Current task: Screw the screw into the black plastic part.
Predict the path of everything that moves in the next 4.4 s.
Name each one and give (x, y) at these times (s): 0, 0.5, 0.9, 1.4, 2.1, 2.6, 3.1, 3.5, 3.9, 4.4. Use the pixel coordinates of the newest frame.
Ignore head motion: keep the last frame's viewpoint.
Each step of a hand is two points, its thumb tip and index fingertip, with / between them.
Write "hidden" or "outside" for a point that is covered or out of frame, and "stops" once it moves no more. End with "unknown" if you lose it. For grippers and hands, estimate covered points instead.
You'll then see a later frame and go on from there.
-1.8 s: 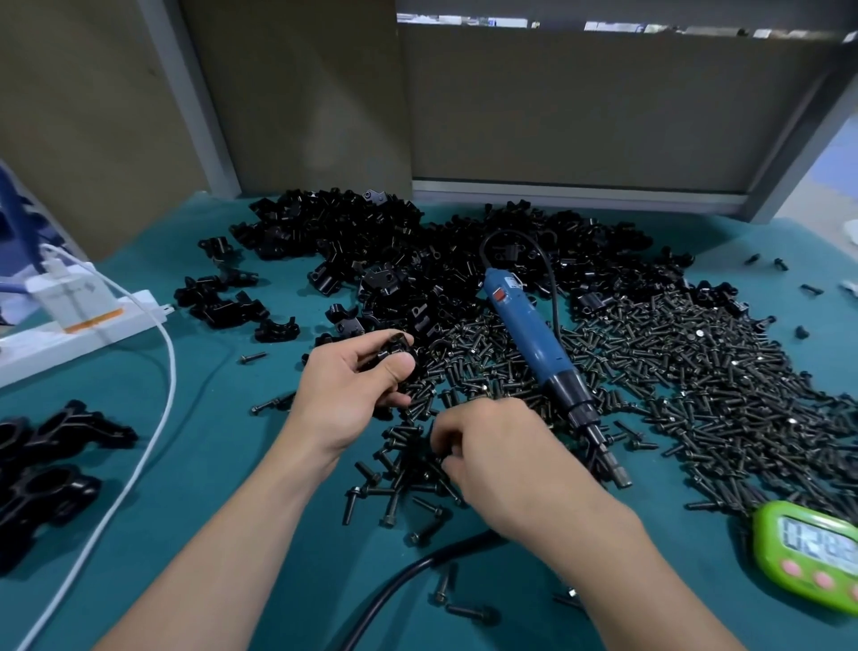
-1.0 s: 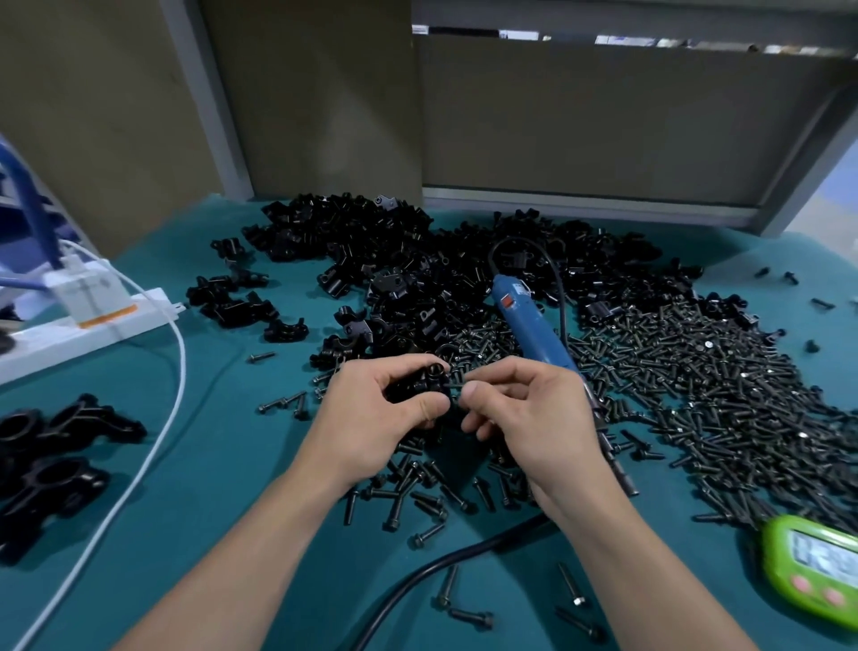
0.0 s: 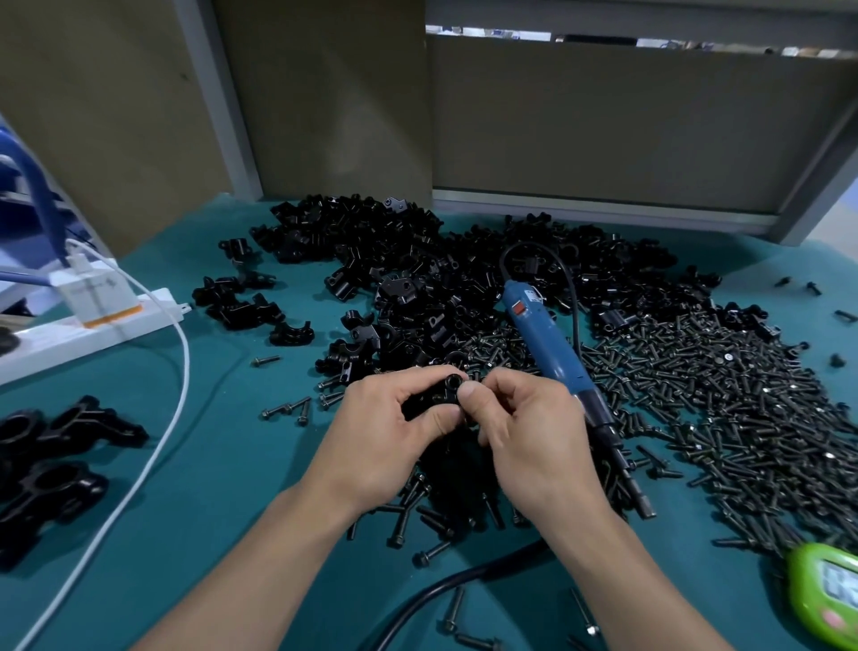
black plastic clamp: (436, 395) (440, 390) (434, 388) (431, 395) (439, 405) (432, 401) (376, 364) (394, 370) (424, 383) (431, 392)
left hand: (457, 406)/(466, 366) (469, 398)/(460, 357) (456, 393)/(451, 357) (461, 406)/(474, 370) (464, 428)/(482, 386) (464, 423)/(470, 391) (409, 369)/(405, 357) (424, 385)/(421, 360) (451, 410)/(455, 375) (457, 423)/(465, 381)
right hand: (462, 381)/(477, 425) (474, 379)/(472, 405) (461, 386)/(465, 413) (462, 390)/(461, 417) (471, 376)/(470, 432) (462, 375)/(477, 424) (478, 474)/(501, 471) (469, 490)/(478, 484) (480, 401)/(482, 387) (463, 403)/(474, 395)

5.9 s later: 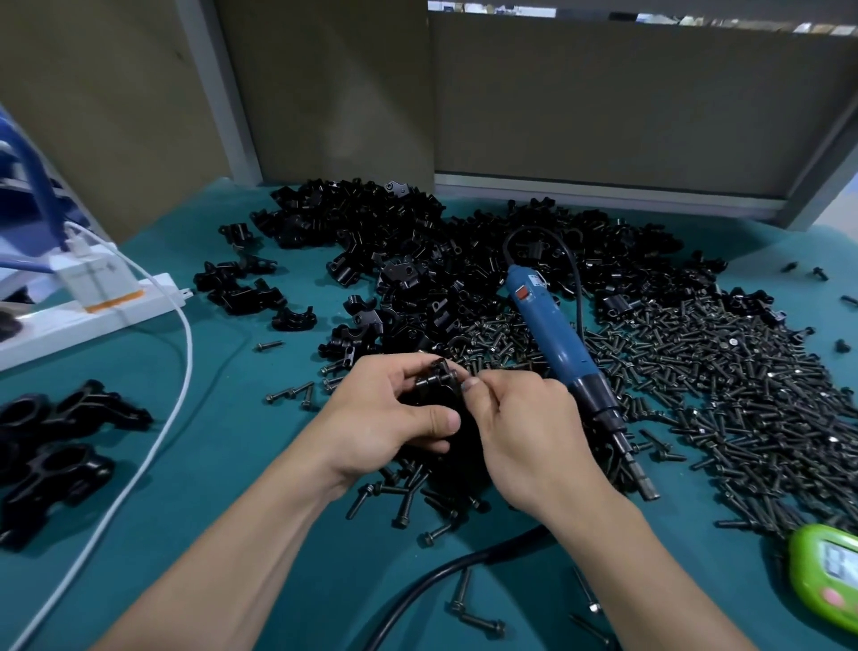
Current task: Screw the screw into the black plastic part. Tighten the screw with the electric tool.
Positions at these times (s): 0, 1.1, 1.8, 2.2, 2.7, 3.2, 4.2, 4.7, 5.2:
black plastic clamp: (434, 388) (433, 392) (434, 386) (429, 381) (420, 369) (419, 369) (420, 376) (408, 372) (408, 378)
blue electric screwdriver: (566, 354) (566, 354) (566, 354) (545, 330) (577, 316) (600, 288) (594, 295) (580, 298) (576, 300)
left hand: (460, 424)/(471, 386) (458, 429)/(470, 390) (458, 420)/(468, 382) (449, 411)/(453, 379) (443, 390)/(443, 367) (443, 384)/(406, 322) (449, 389)/(433, 357) (438, 378)/(432, 371) (445, 387)/(437, 363)
right hand: (471, 376)/(484, 424) (466, 377)/(475, 413) (468, 374)/(484, 414) (546, 322)/(546, 328) (544, 316)/(558, 303) (584, 245)/(602, 254) (567, 260)/(592, 264) (555, 265)/(581, 269) (555, 263)/(579, 265)

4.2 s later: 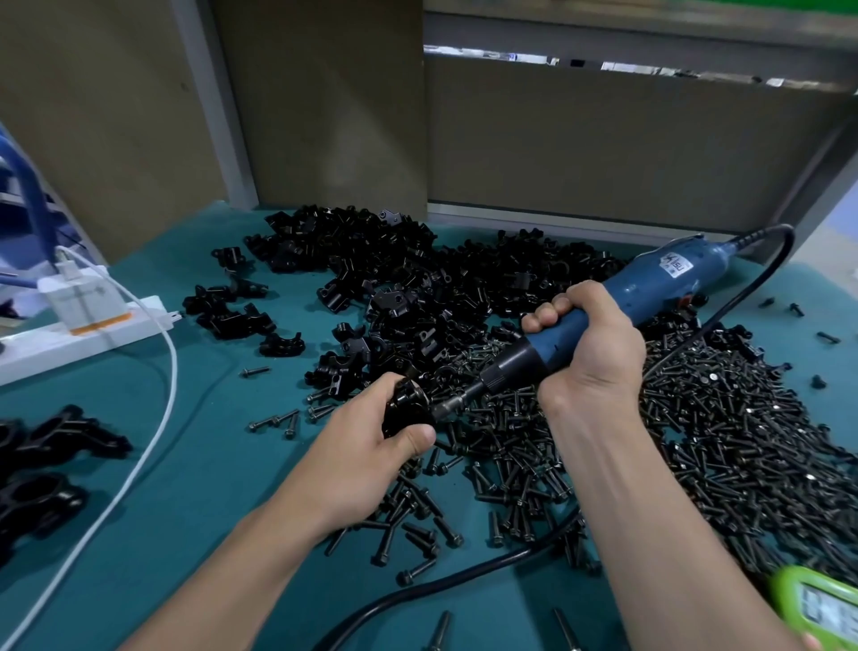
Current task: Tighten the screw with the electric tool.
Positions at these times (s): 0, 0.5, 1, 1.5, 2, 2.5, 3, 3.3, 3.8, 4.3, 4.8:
black plastic clamp: (406, 407) (393, 404) (394, 409) (407, 407) (405, 403) (407, 406) (406, 420) (406, 424) stops
blue electric screwdriver: (574, 334) (561, 338) (558, 338) (578, 331) (588, 328) (579, 330) (568, 331) (562, 333) (554, 339) stops
left hand: (434, 422)/(420, 388) (423, 410)/(417, 404) (430, 419)/(422, 395) (435, 420)/(437, 395) (438, 426)/(436, 395) (447, 418)/(444, 395) (437, 435)/(433, 400) (440, 438)/(435, 399) (437, 443)/(434, 408) stops
right hand: (551, 296)/(574, 301) (540, 301)/(564, 305) (539, 299)/(562, 302) (564, 285)/(571, 274) (575, 280)/(590, 282) (566, 282)/(579, 292) (549, 287)/(572, 299) (546, 289)/(571, 299) (537, 295)/(563, 301) (534, 294)/(559, 298) (530, 295)/(556, 301)

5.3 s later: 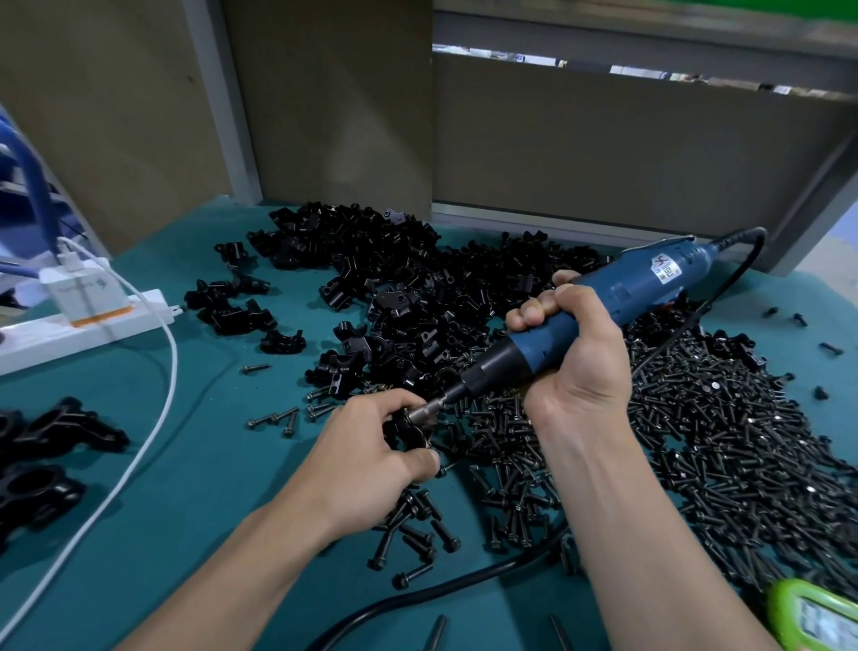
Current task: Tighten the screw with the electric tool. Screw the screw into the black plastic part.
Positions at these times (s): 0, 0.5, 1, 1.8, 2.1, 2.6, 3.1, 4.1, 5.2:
black plastic clamp: (405, 430) (388, 409) (193, 404) outside outside outside outside hidden hidden
blue electric screwdriver: (552, 337) (554, 358) (483, 415) stops
black plastic clamp body: hidden hidden hidden hidden (363, 301) (386, 335) (399, 326) (400, 326) (396, 352)
left hand: (438, 449)/(436, 421) (373, 365)/(403, 380) (104, 377)/(133, 372) outside (253, 378)/(257, 339) (390, 352)/(389, 305) (385, 317)/(401, 297) (405, 329)/(397, 277) (386, 337)/(413, 325)
right hand: (534, 294)/(553, 282) (551, 330)/(556, 333) (346, 354)/(382, 331) (112, 358)/(124, 335) (353, 338)/(368, 321) (397, 325)/(389, 325) (419, 307)/(380, 342) (407, 355)/(425, 343) (495, 302)/(488, 291)

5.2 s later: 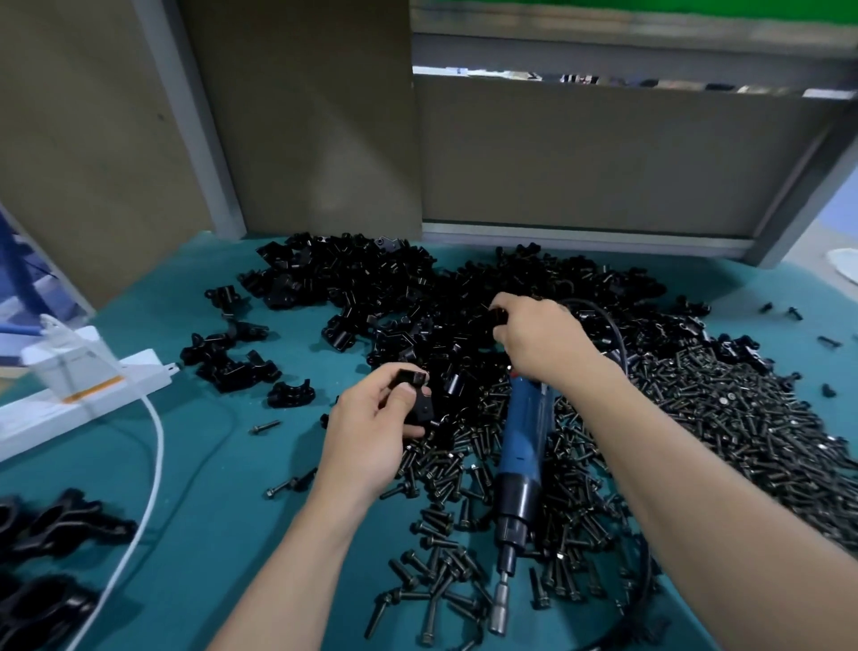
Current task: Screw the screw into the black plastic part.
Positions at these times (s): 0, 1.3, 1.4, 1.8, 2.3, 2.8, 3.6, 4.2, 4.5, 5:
black plastic clamp body: (414, 399) (419, 401) (421, 399) (433, 415) (426, 408) (444, 412) (439, 418) (452, 404) (434, 401) (411, 400)
black plastic clamp cap: (499, 318) (478, 360) (458, 384) (469, 387) (468, 378) (465, 393) (458, 389) (468, 390) (454, 398) hidden
left hand: (402, 382)/(430, 369) (429, 391)/(438, 388) (436, 403)/(443, 400) (450, 440)/(467, 429) (442, 419)/(456, 402) (450, 405)/(456, 377) (440, 405)/(467, 373) (458, 400)/(455, 366) (434, 392)/(431, 371) (413, 380)/(411, 373)
right hand: (504, 329)/(495, 317) (480, 344)/(468, 343) (468, 379)/(454, 366) (481, 390)/(467, 349) (472, 372)/(471, 362) (470, 414)/(452, 373) (457, 415)/(453, 380) (451, 409)/(461, 322) (442, 445)/(443, 341) (536, 437)/(508, 440)

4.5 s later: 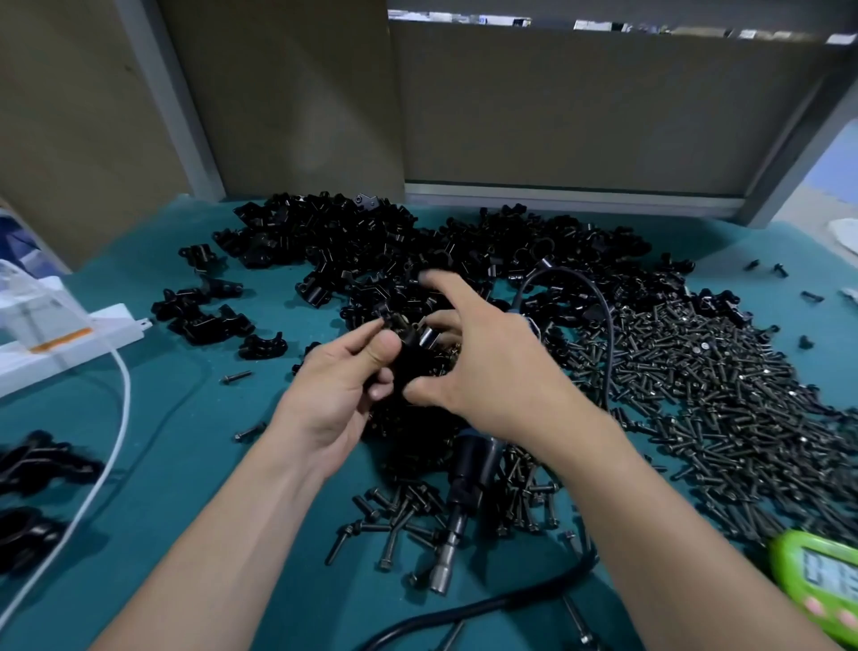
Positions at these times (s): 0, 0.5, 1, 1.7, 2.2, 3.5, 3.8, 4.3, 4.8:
black plastic clamp body: (399, 348) (376, 346) (373, 346) (403, 351) (400, 349) stops
left hand: (396, 335)/(400, 321) (375, 324)/(378, 321) (386, 329)/(370, 315) (424, 359)/(403, 321) (430, 350)/(420, 310) (422, 361)/(429, 321) stops
right hand: (405, 388)/(407, 285) (501, 382)/(474, 385) (446, 389)/(438, 400) (436, 334)/(437, 331) (425, 336)/(430, 345) (431, 338)/(449, 378) (428, 330)/(431, 362) (424, 333)/(435, 374) (426, 324)/(440, 371)

